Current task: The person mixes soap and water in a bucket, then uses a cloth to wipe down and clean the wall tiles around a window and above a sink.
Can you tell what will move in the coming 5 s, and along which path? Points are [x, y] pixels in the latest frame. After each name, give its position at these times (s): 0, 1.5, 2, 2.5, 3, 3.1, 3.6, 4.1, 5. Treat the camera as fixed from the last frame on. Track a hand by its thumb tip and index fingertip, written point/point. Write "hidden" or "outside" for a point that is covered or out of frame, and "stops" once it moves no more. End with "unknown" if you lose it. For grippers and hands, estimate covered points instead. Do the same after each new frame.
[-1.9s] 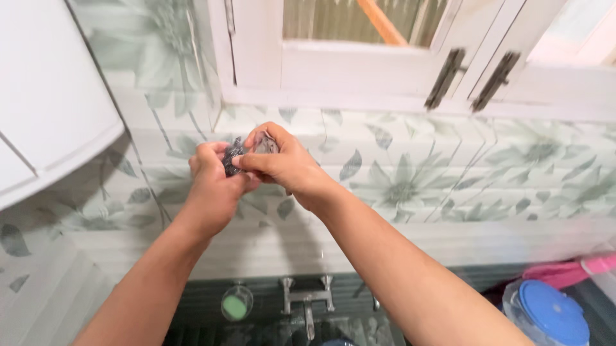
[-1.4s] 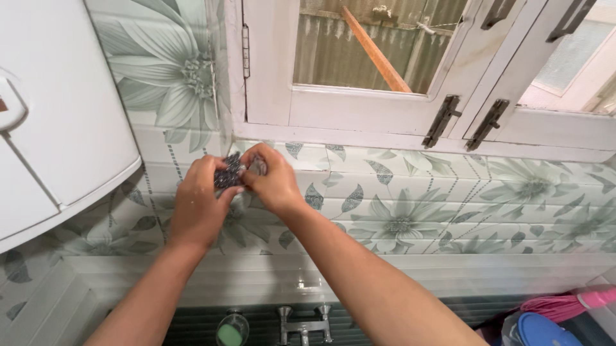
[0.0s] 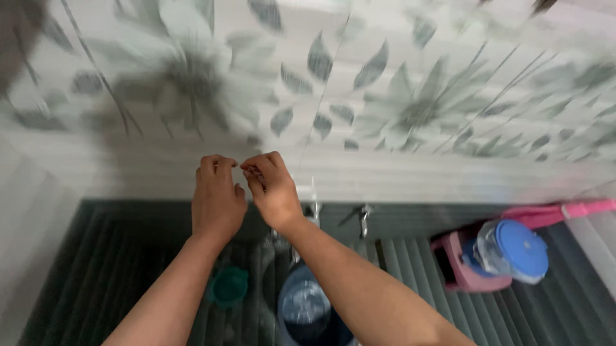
small pink patterned cloth: [256, 176] outside outside outside outside outside [217, 311] [282, 264] [301, 250]
left hand: [236, 187]/[233, 164] outside outside outside outside outside [246, 304]/[248, 294] [283, 275]/[283, 272] [299, 258]/[301, 253]
right hand: [248, 174]/[244, 166] outside outside outside outside outside [243, 278]/[247, 290] [288, 250]/[285, 257] [311, 242]/[305, 245]

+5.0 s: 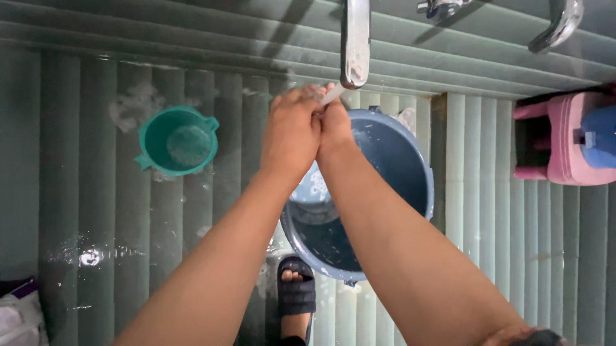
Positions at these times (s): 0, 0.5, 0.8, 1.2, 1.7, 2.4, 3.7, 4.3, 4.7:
small pink patterned cloth: [314, 98] [187, 110] [176, 128] [197, 144] [284, 116] [329, 120] hidden [326, 213] [368, 225]
teal plastic mug: [179, 141] [179, 141] [179, 141] [188, 137] [264, 99] [328, 129] [282, 154] [329, 215] [318, 228]
left hand: [315, 111]/[320, 100] [179, 107]/[187, 105] [176, 127]/[175, 135] [197, 144]/[185, 139] [283, 117]/[285, 112] [330, 127]/[336, 110] [235, 155]/[216, 157] [318, 233]/[293, 204] [333, 237]/[339, 230]
right hand: [332, 85]/[319, 91] [197, 96]/[189, 96] [179, 134]/[176, 123] [214, 168]/[212, 166] [285, 154]/[280, 154] [324, 169]/[314, 170] [247, 157]/[261, 154] [308, 192]/[299, 186] [361, 220]/[358, 210]

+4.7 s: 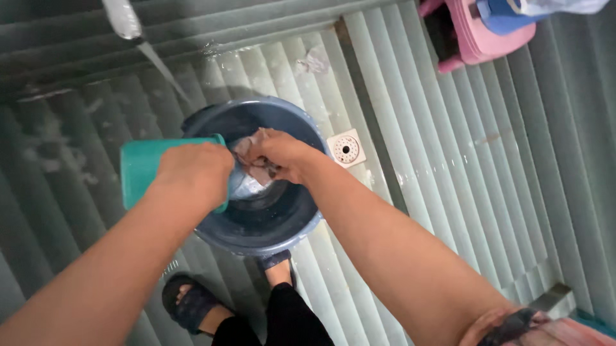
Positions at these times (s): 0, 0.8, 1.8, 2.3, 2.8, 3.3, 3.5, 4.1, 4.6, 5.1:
small pink patterned cloth: [254, 161] [163, 128] [211, 110] [272, 107] stops
teal plastic mug: [171, 173] [154, 151] [155, 90] [139, 116] [160, 101] [179, 88] [171, 90] [141, 97] [170, 84] [183, 78]
blue plastic bucket: [258, 176] [258, 176] [258, 176] [258, 176] [268, 164] [293, 119] [287, 108] stops
left hand: [209, 179]/[218, 172] [122, 92]/[110, 109] [130, 96]/[107, 105] [126, 131]/[115, 140] [164, 123]/[154, 139] [169, 101]/[165, 108] [159, 101]/[155, 106] [189, 61]/[171, 36] [142, 60]/[114, 66] [143, 86]/[135, 73]
right hand: [246, 158]/[244, 151] [149, 111]/[137, 103] [178, 50]/[182, 76] [227, 124]/[218, 110] [307, 108]/[293, 101] [329, 105]/[346, 87] [260, 101]/[258, 57] [191, 69]/[180, 69] [161, 51]/[156, 57] [159, 64]/[154, 64]

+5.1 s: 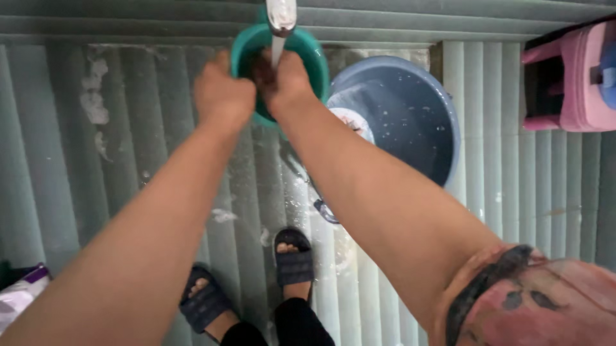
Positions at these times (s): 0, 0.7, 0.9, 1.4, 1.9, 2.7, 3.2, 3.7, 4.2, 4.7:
teal plastic mug: [278, 74] [238, 118] [238, 100] [256, 60] [265, 74] [260, 92] [263, 79] [274, 73] [273, 78] [259, 80]
left hand: [244, 77]/[238, 60] [265, 53]/[239, 21] [317, 70]/[310, 58] [258, 58]/[254, 68] [234, 58]/[223, 51] [323, 83]/[314, 57] [244, 52]/[223, 67] [235, 96]/[232, 64] [225, 92]/[229, 56] [217, 99]/[212, 66]
right hand: [257, 52]/[250, 51] [277, 84]/[273, 80] [310, 64]/[290, 66] [299, 43]/[283, 45] [215, 34]/[208, 56] [309, 65]/[289, 72] [253, 40]/[245, 47] [245, 107]/[261, 94] [259, 105]/[269, 96] [240, 117]/[250, 112]

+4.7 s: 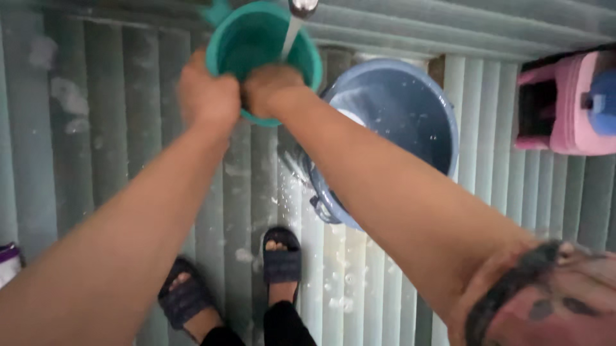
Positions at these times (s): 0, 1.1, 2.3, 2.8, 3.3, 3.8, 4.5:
teal plastic mug: [264, 63] [254, 69] [196, 114] [101, 141] [91, 149] stops
blue plastic bucket: [381, 140] [381, 140] [381, 140] [381, 140] [381, 140] [369, 136] [367, 144]
left hand: [223, 73]/[220, 39] [248, 7]/[218, 5] [172, 106]/[136, 107] [95, 173]/[80, 163] [231, 155]/[237, 161] [333, 158]/[308, 135] [313, 149]/[305, 123]
right hand: [242, 98]/[252, 95] [306, 39]/[288, 49] [199, 154]/[186, 138] [147, 173]/[118, 166] [230, 144]/[216, 136] [349, 165]/[353, 160] [335, 153]/[331, 126]

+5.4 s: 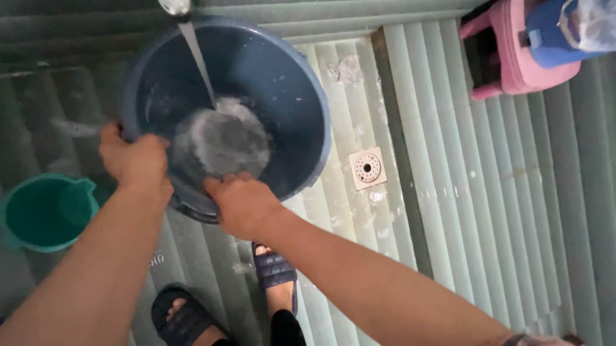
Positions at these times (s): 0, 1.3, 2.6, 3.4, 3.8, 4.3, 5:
small pink patterned cloth: [231, 180] hidden [216, 69] [249, 169] [230, 118] [230, 97] [193, 71]
blue plastic bucket: [226, 117] [239, 108] [215, 151] [223, 145] [205, 150] [199, 159] [198, 162]
left hand: [161, 143]/[125, 119] [187, 49]/[158, 16] [205, 110]/[173, 95] [188, 67]/[170, 60] [178, 75]/[158, 69] [197, 78]/[171, 90] [196, 110]/[201, 97]
right hand: [221, 221]/[205, 190] [316, 113]/[297, 117] [217, 70]/[208, 51] [212, 161]/[232, 167] [219, 136]/[214, 122] [241, 99]/[227, 74] [175, 62]/[176, 52]

